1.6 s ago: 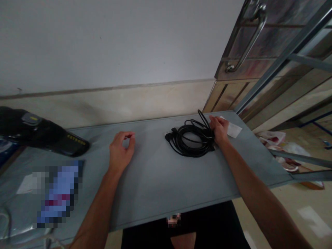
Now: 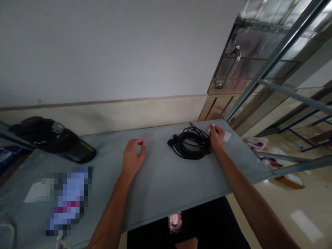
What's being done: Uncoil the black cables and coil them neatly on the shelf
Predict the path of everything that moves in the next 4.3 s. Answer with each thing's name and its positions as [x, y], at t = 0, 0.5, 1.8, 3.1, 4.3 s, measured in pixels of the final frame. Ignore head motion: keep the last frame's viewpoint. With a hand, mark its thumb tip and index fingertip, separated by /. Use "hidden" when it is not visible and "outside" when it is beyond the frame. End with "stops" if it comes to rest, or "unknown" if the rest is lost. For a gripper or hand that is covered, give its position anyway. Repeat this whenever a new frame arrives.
black cable: [196, 137] [193, 140] [192, 143] [207, 140] [279, 35]
left hand: [144, 144]/[146, 143] [150, 146]/[152, 145] [148, 146]/[149, 145] [148, 147]/[150, 145] [163, 157]/[158, 146]
right hand: [211, 124]/[212, 133] [188, 157]/[191, 144] [185, 161]/[190, 151] [219, 143]/[212, 147] unknown

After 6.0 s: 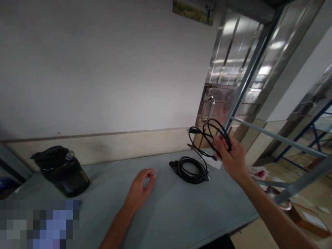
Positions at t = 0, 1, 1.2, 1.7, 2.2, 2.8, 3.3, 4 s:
black cable: hidden [214, 144] [182, 148] [154, 159] [150, 164] [149, 167] [152, 166] [147, 166]
left hand: [155, 177]/[156, 170] [184, 176]/[187, 168] [175, 169]/[174, 159] [152, 163]/[153, 166] [131, 159]/[133, 165] [129, 159]/[130, 162] [127, 158]/[127, 167] [122, 160]/[129, 157]

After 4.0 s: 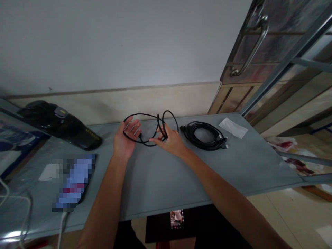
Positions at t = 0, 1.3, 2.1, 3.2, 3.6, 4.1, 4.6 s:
black cable: [153, 129] [166, 130] [152, 128] [190, 127] [150, 126] stops
left hand: [124, 121]/[132, 118] [161, 139]/[158, 129] [118, 119]/[118, 128] [107, 126]/[110, 124] [118, 123]/[122, 123] [135, 121]/[139, 124] [138, 125]/[138, 124]
right hand: [149, 140]/[157, 133] [175, 114]/[176, 123] [171, 121]/[164, 127] outside [167, 131]/[165, 140] [142, 146]/[144, 145] [142, 145]/[145, 143]

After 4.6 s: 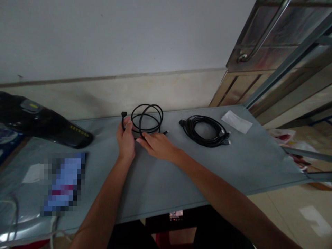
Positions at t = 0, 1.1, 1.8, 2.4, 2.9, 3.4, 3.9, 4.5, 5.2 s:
black cable: [146, 120] [148, 126] [147, 133] [142, 134] [148, 138] stops
left hand: [131, 120]/[132, 119] [131, 116]/[138, 121] [143, 125]/[135, 122] [133, 131]/[125, 119] [140, 131]/[136, 124] [136, 121]/[134, 120] [115, 116]/[117, 121] [114, 116]/[117, 122] [127, 119]/[129, 123]
right hand: [136, 142]/[140, 139] [137, 152]/[140, 137] [133, 153]/[142, 148] [134, 154]/[143, 148] [135, 151]/[147, 151] [141, 137]/[150, 145] [142, 137]/[151, 146] [206, 140]/[212, 126] [212, 146]/[212, 142]

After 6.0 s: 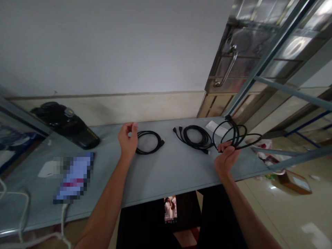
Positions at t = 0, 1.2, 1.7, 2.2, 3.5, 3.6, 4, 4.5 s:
black cable: [234, 136] [173, 170] [188, 172] [145, 182] [148, 133] [147, 134] [147, 135] [145, 138]
right hand: [233, 147]/[225, 151] [292, 159]/[279, 167] [267, 161]/[249, 165] [149, 193]/[148, 200] [154, 146]/[154, 147] [155, 145]/[155, 146] [159, 140]/[154, 140] [161, 142]/[154, 140]

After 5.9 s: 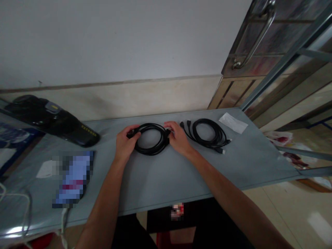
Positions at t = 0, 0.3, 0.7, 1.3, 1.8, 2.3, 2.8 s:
black cable: [208, 133] [208, 133] [208, 133] [208, 133] [207, 130] [215, 124] [234, 125]
right hand: [173, 136]/[163, 128] [171, 133]/[164, 130] [170, 132]/[165, 131] [174, 130]/[168, 129] [193, 139]/[198, 137] [209, 129]/[209, 133] [254, 129]/[238, 135]

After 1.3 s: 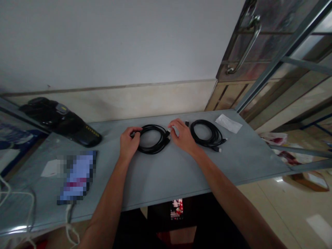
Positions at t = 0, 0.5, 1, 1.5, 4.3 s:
black cable: [205, 133] [204, 129] [212, 124] [228, 124] [188, 185]
right hand: [173, 129]/[168, 129] [191, 139]/[196, 136] [206, 129]/[206, 133] [245, 126]/[233, 133] [326, 155]/[302, 162]

